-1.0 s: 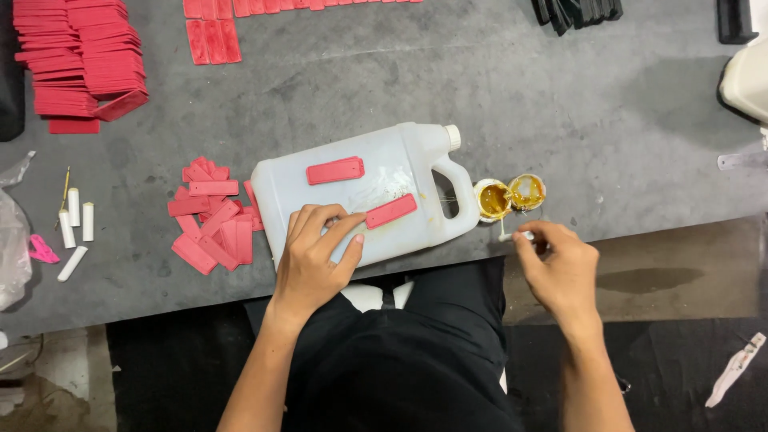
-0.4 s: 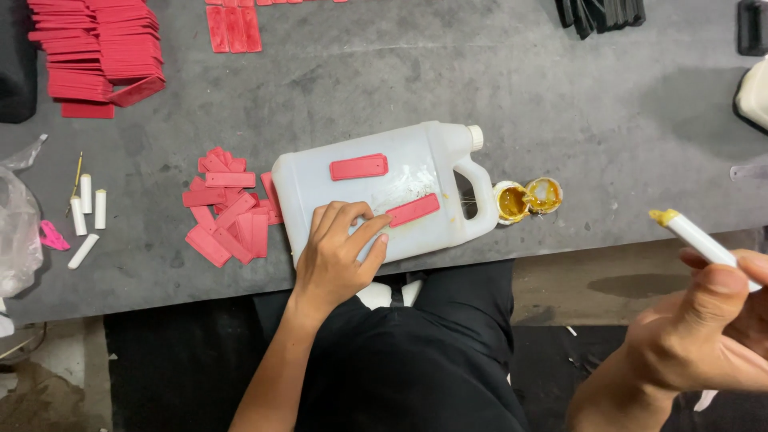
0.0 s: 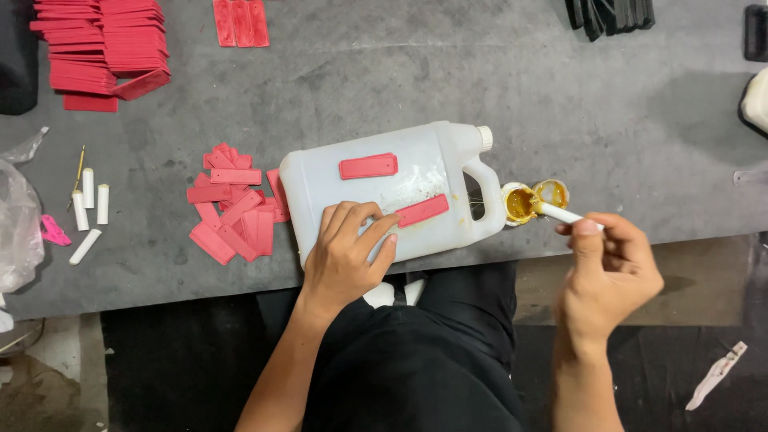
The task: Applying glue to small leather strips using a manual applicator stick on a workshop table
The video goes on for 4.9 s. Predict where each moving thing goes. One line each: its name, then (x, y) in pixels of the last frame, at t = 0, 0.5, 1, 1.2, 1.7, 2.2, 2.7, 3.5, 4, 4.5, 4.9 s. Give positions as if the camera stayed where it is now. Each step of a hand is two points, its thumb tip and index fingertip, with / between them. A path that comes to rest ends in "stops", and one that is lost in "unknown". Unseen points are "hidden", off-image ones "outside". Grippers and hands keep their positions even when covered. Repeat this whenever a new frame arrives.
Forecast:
white glue applicator stick: (565, 216) (447, 209) (413, 228) (439, 212) (412, 222) (403, 217) (410, 210) (407, 228) (432, 218) (392, 222) (436, 213)
left hand: (391, 231)/(397, 221) (393, 231)/(397, 223) (386, 229)/(393, 217) (375, 224)/(386, 212) (362, 220)/(380, 207) (360, 219)/(378, 206) (358, 218)/(376, 206) (357, 220)/(377, 206) (360, 221)/(379, 207) (383, 226)/(385, 200) (383, 229)/(386, 196)
right hand: (587, 217)/(590, 216) (455, 211)/(454, 212) (415, 234)/(416, 236) (446, 215)/(446, 217) (418, 223)/(418, 226) (412, 218)/(410, 220) (417, 209)/(416, 210) (416, 232)/(414, 234) (443, 221)/(441, 224) (402, 226)/(399, 228) (444, 215)/(441, 216)

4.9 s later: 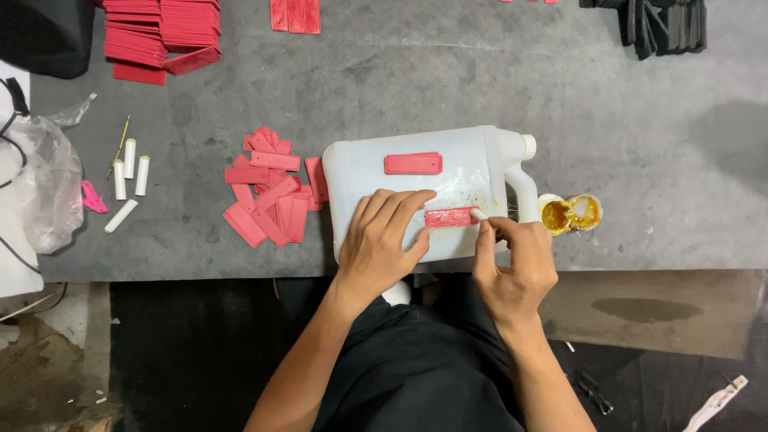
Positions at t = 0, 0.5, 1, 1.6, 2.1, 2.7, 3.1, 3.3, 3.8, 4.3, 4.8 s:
white glue applicator stick: (481, 216) (467, 222) (458, 216) (477, 215) (482, 217) (475, 211) (489, 217) (489, 217) (465, 229) (476, 227) (451, 221)
left hand: (424, 227)/(433, 195) (424, 225)/(438, 197) (422, 227)/(435, 197) (424, 227)/(438, 199) (424, 225)/(439, 198) (423, 225)/(438, 200) (425, 224)/(440, 199) (425, 224)/(438, 198) (415, 226)/(433, 198) (406, 223)/(423, 192) (396, 222)/(416, 189)
right hand: (489, 219)/(487, 220) (475, 228)/(473, 229) (464, 222)/(464, 226) (486, 221)/(483, 222) (492, 222)/(488, 226) (486, 216)/(483, 218) (495, 221)/(493, 224) (497, 220)/(494, 222) (472, 235)/(470, 240) (483, 235)/(480, 238) (457, 229)/(455, 231)

